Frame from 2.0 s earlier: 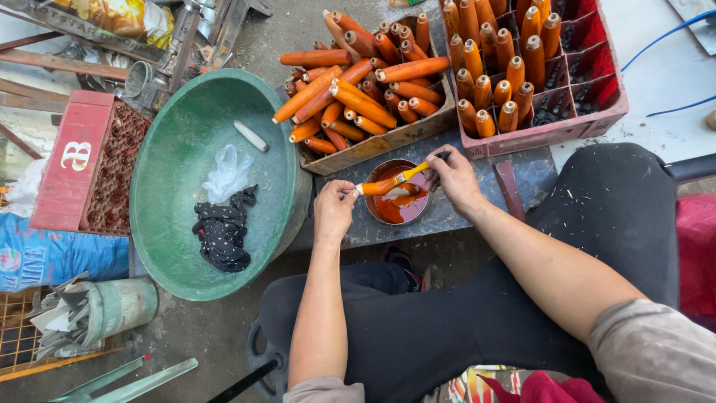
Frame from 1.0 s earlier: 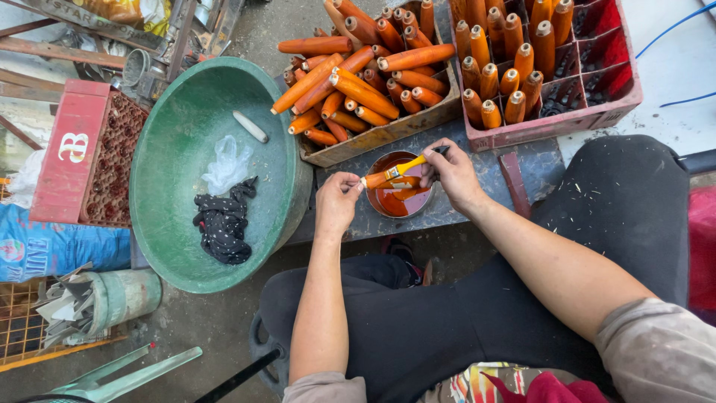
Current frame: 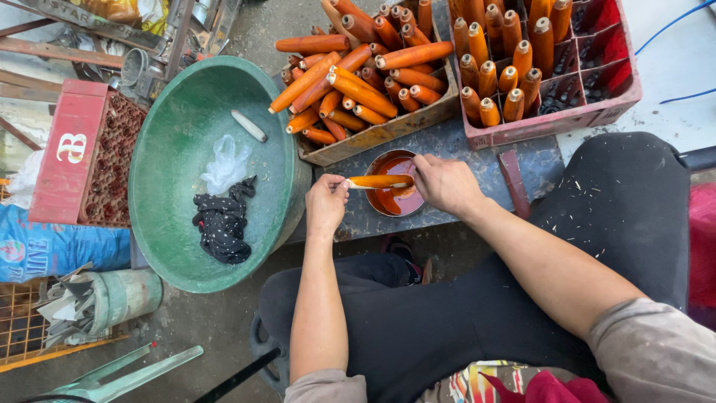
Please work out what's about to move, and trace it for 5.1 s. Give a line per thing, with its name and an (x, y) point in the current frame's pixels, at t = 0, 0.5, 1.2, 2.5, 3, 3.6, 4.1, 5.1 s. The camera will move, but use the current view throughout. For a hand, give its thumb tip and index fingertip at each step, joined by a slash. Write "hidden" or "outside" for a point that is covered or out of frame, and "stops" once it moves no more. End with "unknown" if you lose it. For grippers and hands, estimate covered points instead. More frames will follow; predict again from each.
yellow-handled paintbrush: (412, 179) (406, 167) (400, 164) (415, 170) (419, 170) (404, 156) stops
right hand: (414, 173)/(423, 169) (417, 157)/(419, 160) (422, 155)/(420, 155) (427, 161)/(431, 161) (421, 167)/(431, 162) (429, 145)/(427, 146) stops

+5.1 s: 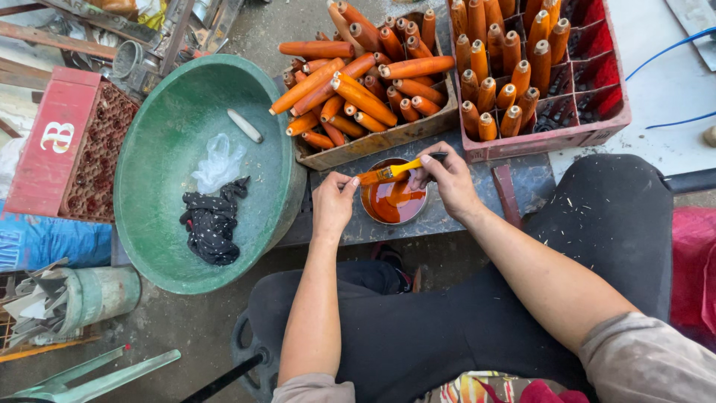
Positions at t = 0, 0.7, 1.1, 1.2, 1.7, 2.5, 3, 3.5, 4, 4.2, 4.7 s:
yellow-handled paintbrush: (401, 168) (417, 174) (414, 178) (412, 179) (405, 172) (401, 170) (417, 182) (421, 180) (417, 183) (412, 181) (405, 179)
tapered wooden handle: (380, 178) (381, 181) (379, 187) (378, 185) (379, 189) (377, 194) (373, 197) (379, 200) (440, 112) (548, 57) (539, 64)
left hand: (357, 179)/(350, 183) (352, 183)/(344, 183) (348, 185)/(343, 189) (348, 184)/(344, 188) (351, 188)/(347, 187) (348, 188)/(342, 189) (347, 193)/(345, 192) (349, 192)/(344, 189) (404, 96)/(394, 85) (520, 29)/(512, 17) (555, 33)/(553, 33)
right hand: (426, 158)/(423, 159) (429, 165)/(434, 166) (413, 178)/(419, 174) (414, 171)/(421, 168) (422, 162)/(420, 162) (418, 158)/(417, 160) (424, 167)/(430, 164) (421, 174)/(427, 170) (416, 178)/(425, 172) (414, 177)/(423, 171) (405, 182)/(413, 154)

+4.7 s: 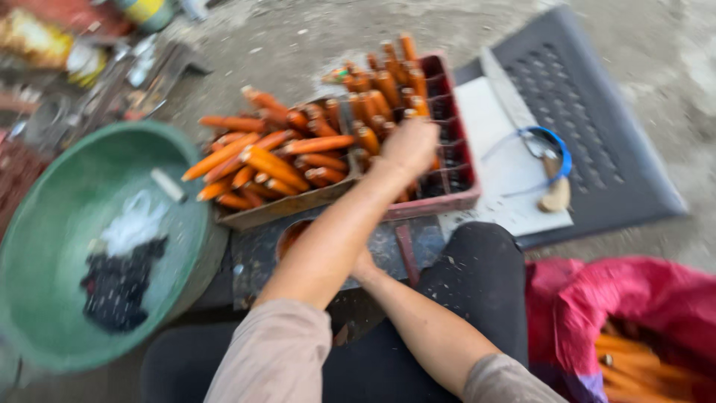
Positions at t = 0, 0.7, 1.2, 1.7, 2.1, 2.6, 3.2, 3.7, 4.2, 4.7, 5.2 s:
yellow-handled paintbrush: (322, 244) (315, 241) (310, 251) (313, 241) (322, 247) (320, 247) (321, 231) (298, 233) (316, 232) (318, 242) (306, 246)
tapered wooden handle: hidden (205, 222) (231, 225) (147, 230) (276, 271) (283, 266) (302, 246) (288, 246) stops
left hand: (431, 142)/(430, 141) (169, 214)/(167, 214) (224, 198)/(221, 203) (158, 221)/(149, 209) (277, 273)/(280, 266) (277, 266)/(277, 261) (273, 245)/(278, 238) (260, 249)/(257, 242) stops
right hand: (320, 247)/(330, 221) (332, 229)/(333, 230) (325, 242)/(326, 242) (324, 231)/(327, 233) (326, 236)/(333, 236) (321, 240)/(329, 236) (334, 218)/(338, 221) (320, 222)/(320, 224) (333, 220)/(336, 222) (326, 231)/(332, 231) (308, 237)/(315, 237)

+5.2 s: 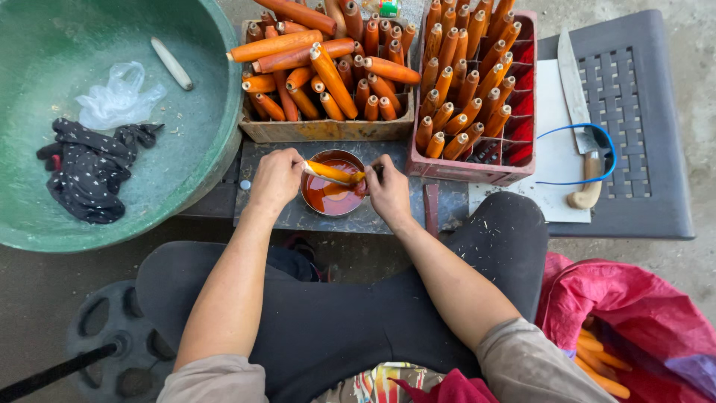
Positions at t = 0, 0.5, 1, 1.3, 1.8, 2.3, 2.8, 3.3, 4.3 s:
yellow-handled paintbrush: (360, 176) (355, 169) (359, 183) (358, 179) (347, 168) (353, 167) (354, 176) (353, 187) (342, 167)
tapered wooden handle: (330, 174) (325, 175) (318, 179) (321, 180) (322, 183) (322, 185) (315, 180) (306, 181) (308, 181)
left hand: (303, 163)/(300, 161) (301, 163)/(298, 157) (296, 166)/(291, 165) (298, 168)/(293, 167) (295, 169)/(295, 166) (295, 169)/(297, 167) (290, 166)/(287, 165) (284, 164)/(274, 164) (288, 164)/(284, 162)
right hand: (367, 167)/(372, 169) (381, 163)/(380, 165) (355, 182)/(363, 180) (365, 169)/(370, 171) (377, 160)/(376, 161) (382, 158)/(380, 161) (371, 167)/(373, 170) (356, 177)/(364, 176) (370, 162)/(368, 163)

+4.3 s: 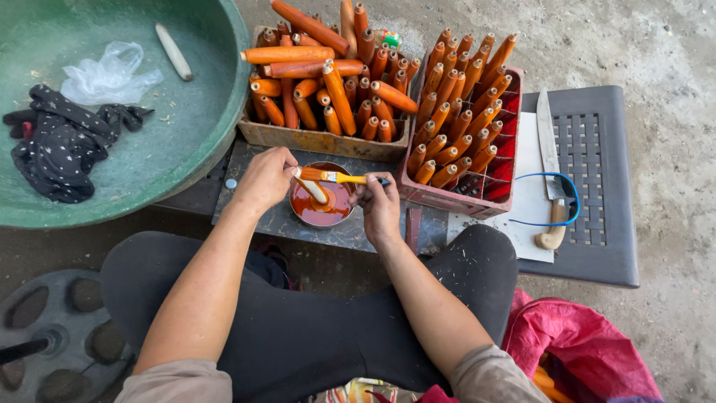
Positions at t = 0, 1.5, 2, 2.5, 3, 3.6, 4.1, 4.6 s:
yellow-handled paintbrush: (345, 178) (345, 181) (347, 190) (342, 195) (340, 179) (349, 198) (349, 178) (348, 191)
left hand: (295, 167)/(291, 165) (300, 170)/(292, 170) (288, 169)/(281, 167) (283, 170)/(277, 171) (288, 171)/(281, 169) (287, 169)/(282, 158) (289, 171)/(284, 170) (290, 172)/(286, 172)
right hand: (372, 177)/(370, 178) (374, 178)/(372, 180) (366, 183)/(365, 186) (341, 197)/(348, 194) (362, 178)/(360, 180) (348, 194)/(358, 193) (376, 175)/(375, 178) (371, 181)/(370, 184)

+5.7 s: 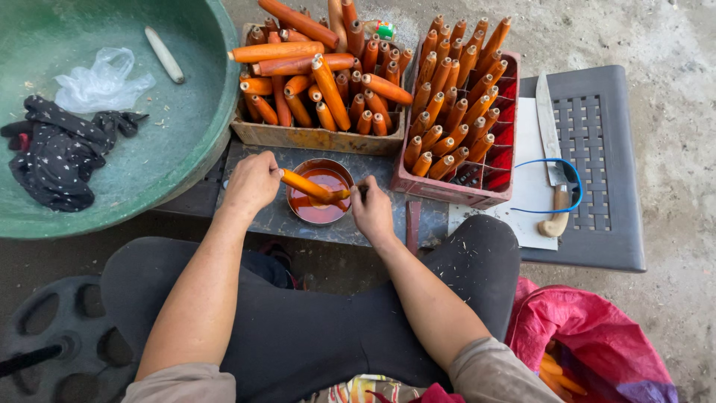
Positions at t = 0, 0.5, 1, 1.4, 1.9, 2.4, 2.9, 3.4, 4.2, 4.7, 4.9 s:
yellow-handled paintbrush: (345, 194) (339, 193) (331, 175) (333, 175) (344, 196) (346, 199) (341, 197) (336, 195) (349, 200) (345, 192) (342, 190)
tapered wooden handle: (307, 187) (304, 186) (305, 189) (307, 189) (304, 186) (404, 136) (472, 162) (464, 167) stops
black speckled cloth: (62, 152) (62, 152) (62, 152) (62, 152) (62, 152) (62, 152) (62, 152) (62, 152) (65, 156) (47, 82) (0, 106)
clear plastic bag: (103, 83) (103, 83) (103, 83) (103, 83) (103, 83) (103, 83) (103, 83) (103, 83) (103, 83) (67, 70) (53, 65)
left hand: (280, 170)/(272, 170) (281, 172)/(272, 173) (282, 172)/(274, 175) (284, 172)/(276, 174) (287, 169)/(279, 169) (399, 112)/(386, 107) (482, 150)/(481, 147) (357, 141)/(352, 137) (100, 114)/(80, 98) (46, 72)/(34, 58) (144, 67)/(125, 44)
right hand: (354, 186)/(361, 187) (349, 184)/(354, 187) (363, 174)/(360, 175) (364, 175)/(362, 177) (353, 186)/(359, 186) (359, 186)/(365, 188) (366, 184)/(345, 184) (360, 188)/(360, 192) (371, 196)/(368, 197) (369, 184)/(365, 186) (367, 185)/(364, 186)

